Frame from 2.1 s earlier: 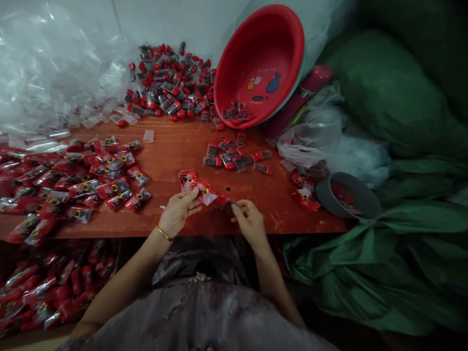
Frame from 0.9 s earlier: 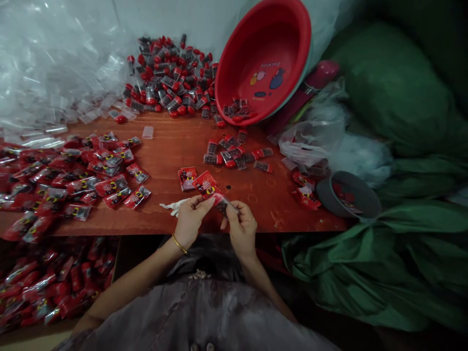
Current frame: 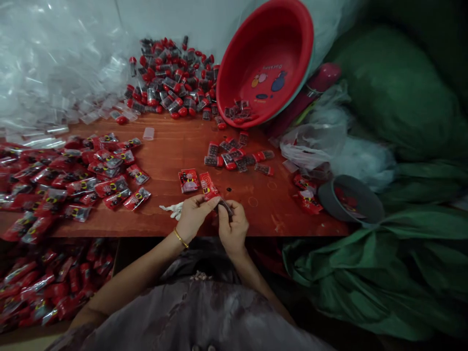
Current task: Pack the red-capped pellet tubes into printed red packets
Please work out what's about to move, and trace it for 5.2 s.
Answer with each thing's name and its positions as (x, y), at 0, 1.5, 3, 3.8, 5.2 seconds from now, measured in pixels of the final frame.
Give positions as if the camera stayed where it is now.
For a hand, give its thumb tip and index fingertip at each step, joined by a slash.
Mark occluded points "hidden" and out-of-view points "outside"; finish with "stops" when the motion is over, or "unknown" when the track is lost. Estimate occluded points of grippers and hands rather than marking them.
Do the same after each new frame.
printed red packet: (208, 186) (212, 187) (89, 163) stops
printed red packet: hidden hidden (188, 174) (204, 195) (209, 197)
red-capped pellet tube: (213, 161) (213, 161) (230, 193) (234, 194) (224, 223)
left hand: (221, 198)/(219, 200) (221, 196)/(219, 200) (189, 182)/(191, 176) (211, 193)/(207, 197) (214, 193)/(209, 199)
right hand: (221, 206)/(222, 207) (220, 206)/(219, 203) (206, 194)/(207, 187) (215, 196)/(210, 203) (227, 229)/(223, 233)

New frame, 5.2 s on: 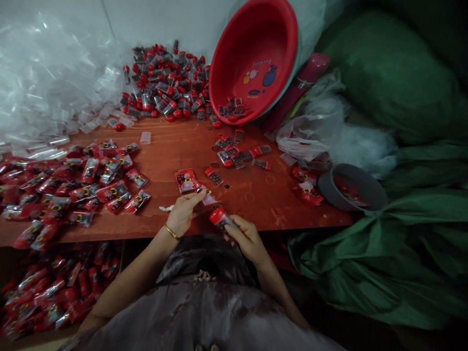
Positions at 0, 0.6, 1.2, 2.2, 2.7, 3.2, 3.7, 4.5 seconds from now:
printed red packet: (205, 195) (205, 192) (201, 186) (201, 187) (190, 187) (203, 185) (193, 184) (227, 201)
red-capped pellet tube: (222, 219) (216, 211) (214, 204) (220, 203) (217, 201) (213, 199) (210, 197) hidden
left hand: (209, 190)/(206, 197) (214, 202)/(211, 197) (210, 198)/(213, 202) (206, 196)/(213, 204) (206, 193)/(207, 195) (220, 191)/(223, 197) (203, 194)/(209, 200) (227, 208)/(228, 201)
right hand: (225, 226)/(222, 230) (219, 216)/(220, 223) (213, 205)/(211, 211) (216, 207)/(214, 207) unknown

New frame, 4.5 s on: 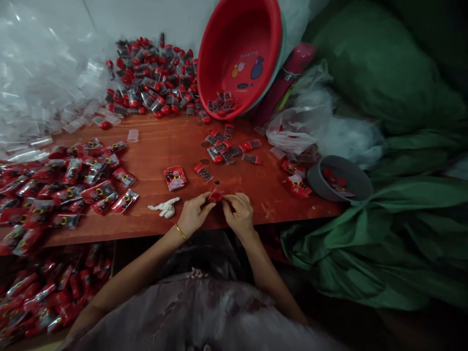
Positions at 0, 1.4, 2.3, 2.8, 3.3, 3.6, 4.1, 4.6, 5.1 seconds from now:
printed red packet: (215, 197) (217, 199) (218, 196) (216, 194) (216, 195) (215, 191) (199, 191) (189, 182) (181, 181)
red-capped pellet tube: hidden hidden hidden hidden hidden hidden (205, 204) (196, 200) (208, 193)
left hand: (215, 203)/(217, 197) (217, 204)/(218, 205) (216, 204)/(218, 195) (211, 206)/(215, 192) (217, 201)/(217, 192) (216, 200)/(217, 198) (196, 185)/(193, 201) (183, 175)/(188, 186) (181, 169)/(184, 177)
right hand: (224, 199)/(220, 199) (224, 200)/(219, 202) (220, 201)/(218, 201) (208, 202)/(212, 202) (210, 200)/(211, 198) (208, 203)/(210, 199) (200, 206)/(202, 211) (193, 208)/(194, 206) (204, 199)/(204, 199)

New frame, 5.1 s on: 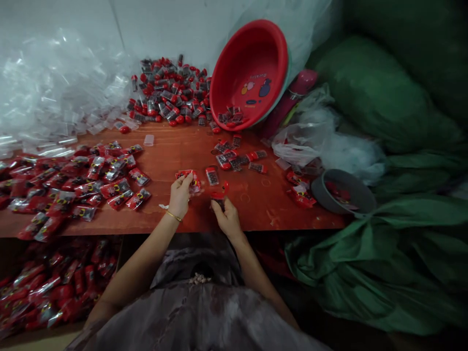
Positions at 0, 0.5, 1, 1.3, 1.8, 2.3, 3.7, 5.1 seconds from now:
printed red packet: (194, 182) (220, 205) (227, 197) (223, 201) (216, 207) (208, 215) (203, 197) (203, 191)
red-capped pellet tube: (218, 196) (227, 202) hidden hidden hidden hidden (238, 202) (210, 200)
left hand: (195, 171)/(197, 179) (220, 204)/(221, 208) (219, 205)/(223, 208) (217, 207)/(226, 205) (218, 208)/(226, 207) (210, 207)/(207, 213) (201, 193)/(199, 199) (209, 198)/(210, 198)
right hand: (214, 202)/(213, 202) (220, 202)/(218, 195) (236, 196)/(231, 178) (211, 188)/(207, 184) (214, 185)/(213, 181) (211, 197)/(206, 194) (234, 206)/(235, 204) (212, 205)/(210, 195)

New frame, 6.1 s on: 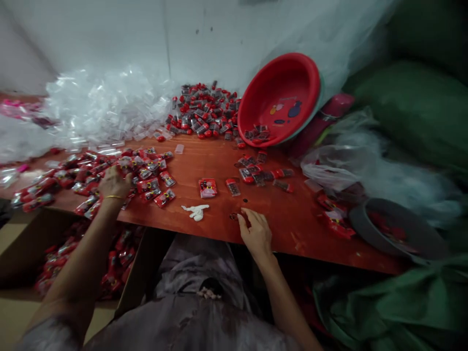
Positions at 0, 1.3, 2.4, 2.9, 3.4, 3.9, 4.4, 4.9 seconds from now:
heap of red-capped pellet tubes: (205, 112) (205, 112) (208, 127) (211, 134) (211, 128) (207, 131) (208, 138) (207, 141)
right hand: (240, 215)/(239, 209) (173, 143)/(173, 142) (217, 110)/(223, 108) (210, 107)/(216, 102) (211, 103)/(213, 103) (205, 99)/(205, 96) (195, 91)/(197, 94) (199, 102)/(202, 98)

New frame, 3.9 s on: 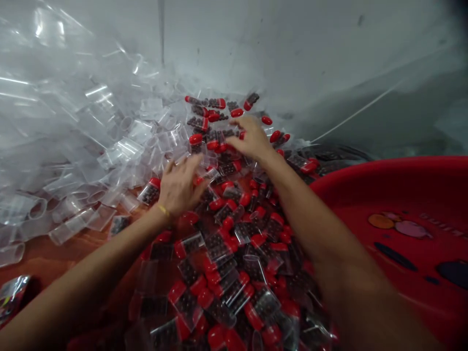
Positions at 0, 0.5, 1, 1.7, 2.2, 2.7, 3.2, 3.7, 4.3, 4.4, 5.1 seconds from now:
heap of red-capped pellet tubes: (227, 244) (224, 245) (221, 246) (235, 252) (237, 281) (235, 314) outside outside stops
left hand: (210, 185)/(206, 162) (201, 146)/(204, 138) (219, 161)/(214, 137) (213, 176)/(223, 173) (221, 224)/(215, 194) (224, 289)/(218, 245) outside/(246, 331) outside outside outside outside
right hand: (227, 139)/(225, 128) (206, 116)/(208, 117) (210, 136)/(217, 124) (282, 143)/(294, 148) (251, 190)/(257, 182) (242, 250)/(242, 226) (253, 335)/(258, 291) outside outside outside outside

